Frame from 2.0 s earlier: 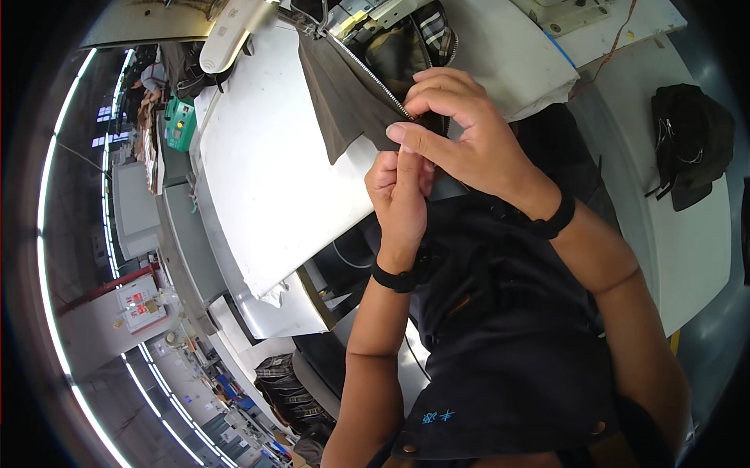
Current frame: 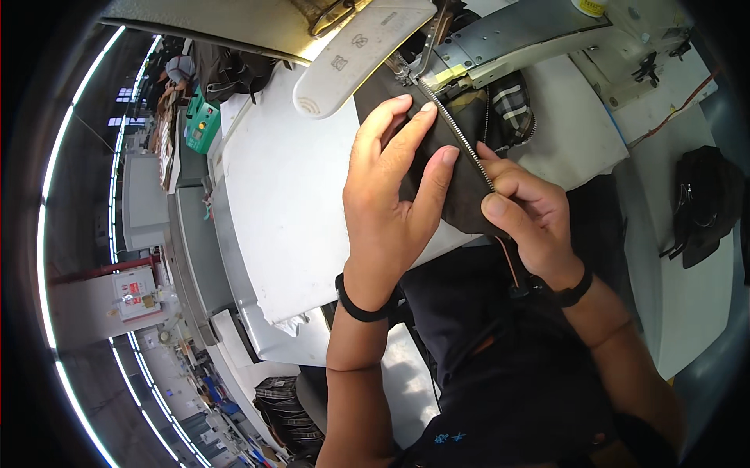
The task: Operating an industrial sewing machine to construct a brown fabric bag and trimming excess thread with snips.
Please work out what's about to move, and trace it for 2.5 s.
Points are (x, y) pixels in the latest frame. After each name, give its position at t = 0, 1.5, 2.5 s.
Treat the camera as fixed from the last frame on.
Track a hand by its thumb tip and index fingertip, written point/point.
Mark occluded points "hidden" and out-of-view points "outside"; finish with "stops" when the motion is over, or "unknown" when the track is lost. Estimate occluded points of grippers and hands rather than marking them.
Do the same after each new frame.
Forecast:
brown fabric bag with metal zipper and plaid lining: (455, 146) (439, 128) (447, 136)
left hand: (449, 155)/(431, 110) (454, 181)/(453, 146) (412, 95)/(409, 100)
right hand: (485, 206)/(485, 210) (474, 178)/(467, 181) (462, 183)/(467, 180)

